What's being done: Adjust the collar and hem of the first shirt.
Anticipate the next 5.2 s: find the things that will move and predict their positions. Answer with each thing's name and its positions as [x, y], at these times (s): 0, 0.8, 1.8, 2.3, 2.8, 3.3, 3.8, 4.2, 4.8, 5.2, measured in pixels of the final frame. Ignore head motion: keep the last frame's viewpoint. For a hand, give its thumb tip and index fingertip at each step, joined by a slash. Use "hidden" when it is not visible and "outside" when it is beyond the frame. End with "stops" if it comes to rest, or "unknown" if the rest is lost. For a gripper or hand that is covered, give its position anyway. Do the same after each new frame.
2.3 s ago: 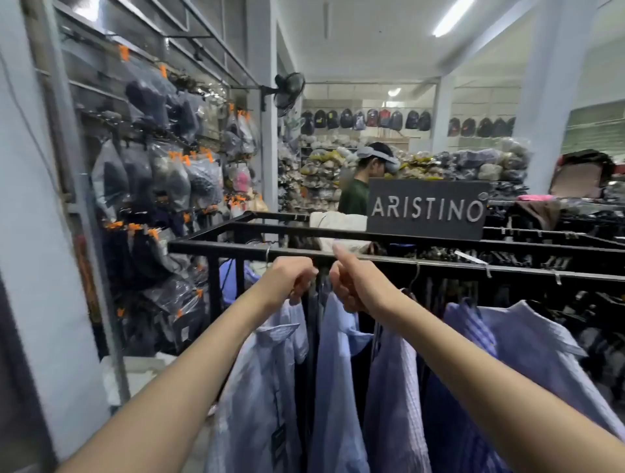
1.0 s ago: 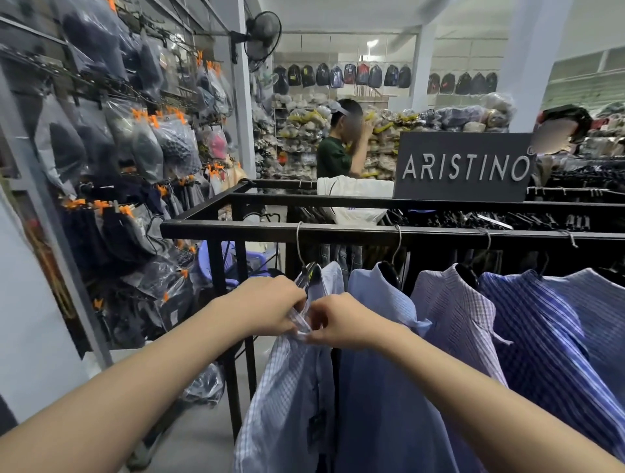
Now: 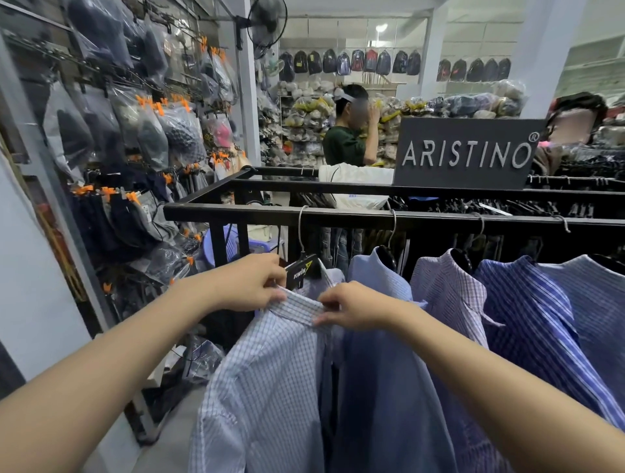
white checked shirt: [271, 385] [287, 382] [282, 372] [263, 354] [275, 338] [280, 333] [286, 344] [271, 355] [269, 399] [287, 415]
left hand: [291, 296]/[281, 292] [286, 318]/[282, 295] [291, 284]/[286, 274] [290, 269]/[288, 264] [326, 252]/[334, 256] [319, 263]/[316, 251] [311, 263]/[309, 252] [309, 249]/[317, 250] [294, 303]/[295, 301] [292, 301]/[297, 303]
right hand: [311, 318]/[335, 316] [329, 322]/[349, 313] [302, 297]/[335, 301] [280, 299]/[305, 306] [328, 275]/[330, 274] [342, 287]/[342, 290] [333, 293]/[344, 301] [316, 293]/[309, 278] [326, 324]/[347, 317] [337, 329]/[347, 319]

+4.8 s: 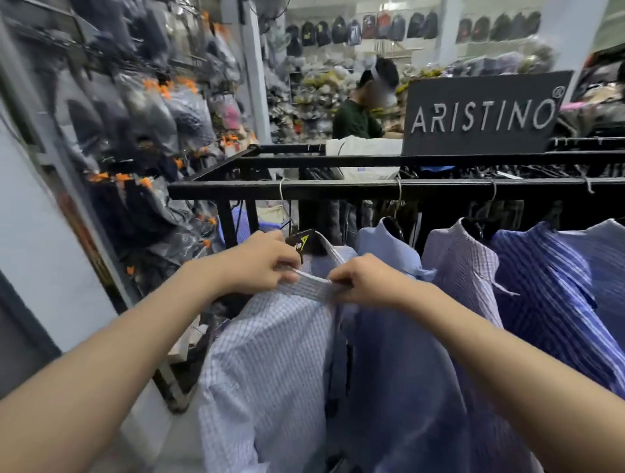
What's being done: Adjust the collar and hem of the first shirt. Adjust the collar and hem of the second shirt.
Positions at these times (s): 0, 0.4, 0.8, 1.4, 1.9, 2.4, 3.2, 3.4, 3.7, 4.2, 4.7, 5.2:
white checked shirt: [273, 366] [284, 373] [290, 391] [280, 387] [269, 427] [295, 431] [285, 409] [276, 407] [271, 412] [283, 414] [291, 369] [291, 369]
light blue shirt: [400, 361] [400, 361] [400, 361] [400, 361] [400, 361] [400, 361] [400, 361] [400, 361] [400, 361] [400, 361] [400, 361] [385, 375]
left hand: [298, 276]/[299, 274] [295, 274]/[300, 276] [284, 303]/[302, 269] outside outside outside [236, 450]/[231, 455] [236, 444]/[232, 448] [235, 443]/[229, 446] [230, 439]/[229, 446] [388, 323]/[361, 340] [410, 256]/[420, 253]
right hand: [331, 297]/[351, 289] [342, 301]/[351, 290] [295, 325]/[297, 275] outside outside outside outside outside outside outside [414, 319]/[417, 340] [434, 269]/[419, 254]

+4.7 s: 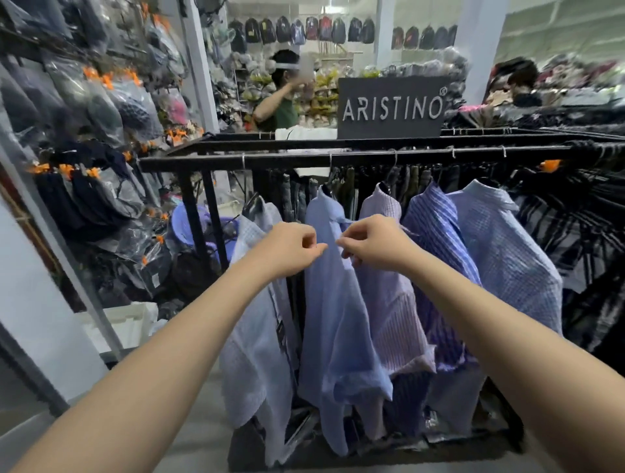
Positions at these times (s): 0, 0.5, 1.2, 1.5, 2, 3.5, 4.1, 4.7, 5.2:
light blue shirt: [337, 317] [332, 309] [328, 301] [326, 296] [318, 299] [316, 295] [323, 295] [340, 288] [335, 291]
left hand: [323, 244]/[306, 256] [341, 207]/[348, 205] [337, 221]/[337, 216] [334, 216]/[332, 213] [323, 212]/[322, 213] [342, 224]/[330, 212] [341, 218]/[331, 206] [321, 210]/[318, 199] [315, 192]/[323, 196]
right hand: [341, 239]/[343, 253] [359, 217]/[348, 208] [347, 227]/[339, 226] [342, 230]/[339, 224] [336, 238]/[340, 229] [347, 229]/[360, 232] [357, 231]/[377, 226] [348, 215]/[373, 207] [340, 223]/[347, 224]

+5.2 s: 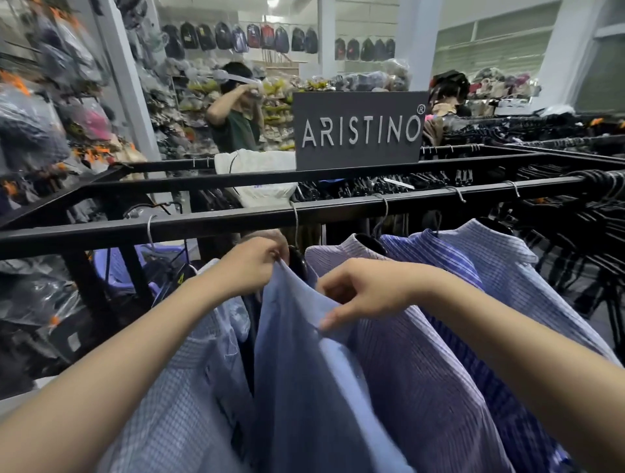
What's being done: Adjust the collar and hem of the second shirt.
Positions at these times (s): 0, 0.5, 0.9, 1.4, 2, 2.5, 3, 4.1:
light blue shirt: [312, 385] [303, 398] [290, 390] [301, 390] [315, 399] [273, 423] [262, 433] [292, 422]
left hand: [273, 259]/[285, 264] [292, 251]/[309, 256] [316, 260]/[317, 256] [307, 259]/[311, 262] [304, 247]/[310, 246] [335, 323]/[329, 313] [294, 338]/[290, 330] outside
right hand: [318, 322]/[329, 318] [311, 273]/[315, 263] [326, 261]/[319, 256] [327, 281]/[335, 288] [329, 290]/[324, 281] [317, 346]/[307, 345] [340, 351]/[363, 335] outside

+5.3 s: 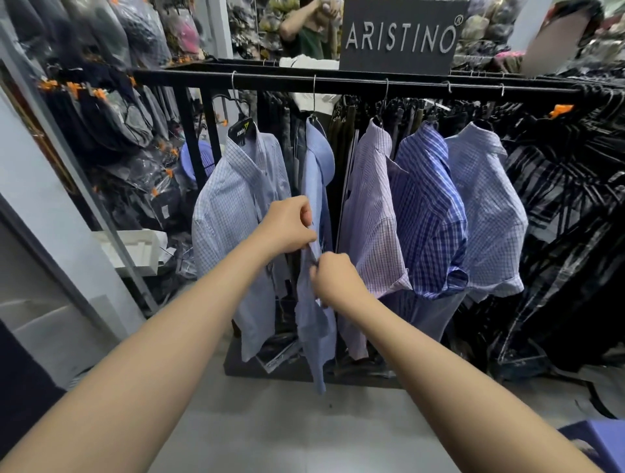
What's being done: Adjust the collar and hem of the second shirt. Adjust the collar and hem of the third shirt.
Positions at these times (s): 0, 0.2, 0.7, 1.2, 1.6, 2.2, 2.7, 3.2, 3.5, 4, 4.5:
light blue shirt: [315, 254] [313, 255] [305, 252] [308, 224] stops
pink checked shirt: [371, 229] [371, 229] [371, 229] [371, 229] [371, 229] [370, 220] [357, 209] [356, 208] [353, 208] [354, 214] [364, 219]
left hand: [307, 231]/[305, 225] [304, 238]/[304, 233] [300, 241]/[301, 237] [329, 195]/[319, 196] [380, 138]/[369, 149] [385, 148]/[390, 141] [369, 147]/[369, 146] [368, 143]/[367, 140] [363, 143]/[359, 140] [367, 144]/[366, 142] [359, 195]/[358, 154]
right hand: [314, 265]/[319, 276] [315, 327]/[329, 324] [314, 317]/[323, 322] [358, 195]/[353, 202] [400, 134]/[394, 141] [397, 158]/[387, 149] [380, 171]/[396, 166] [388, 171]/[384, 165] [389, 172]/[385, 166] [400, 175]/[388, 166] [366, 200]/[381, 159]

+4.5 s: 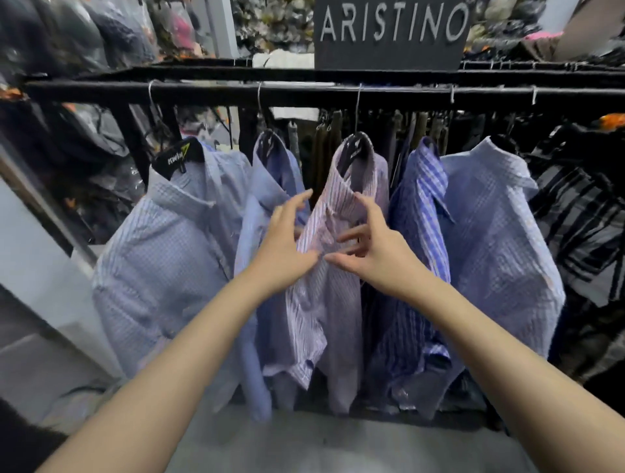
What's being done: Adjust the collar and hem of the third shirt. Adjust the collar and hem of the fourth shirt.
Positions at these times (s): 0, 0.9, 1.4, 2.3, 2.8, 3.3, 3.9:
pink checked shirt: [332, 273] [339, 302] [333, 318] [334, 312] [340, 298] [344, 279] [344, 279]
dark blue plaid shirt: [415, 268] [415, 268] [415, 268] [415, 268] [415, 268] [415, 268] [400, 281]
left hand: [319, 248]/[315, 193] [274, 406]/[263, 415] [350, 295]/[316, 293] [323, 312]/[320, 302] [349, 317]/[331, 305] [424, 188]/[419, 199] [442, 176]/[450, 167]
right hand: [326, 258]/[351, 197] [384, 416]/[378, 414] [351, 439]/[341, 431] [305, 370]/[342, 359] [335, 367]/[361, 371] [462, 195]/[455, 203] [458, 194]/[452, 175]

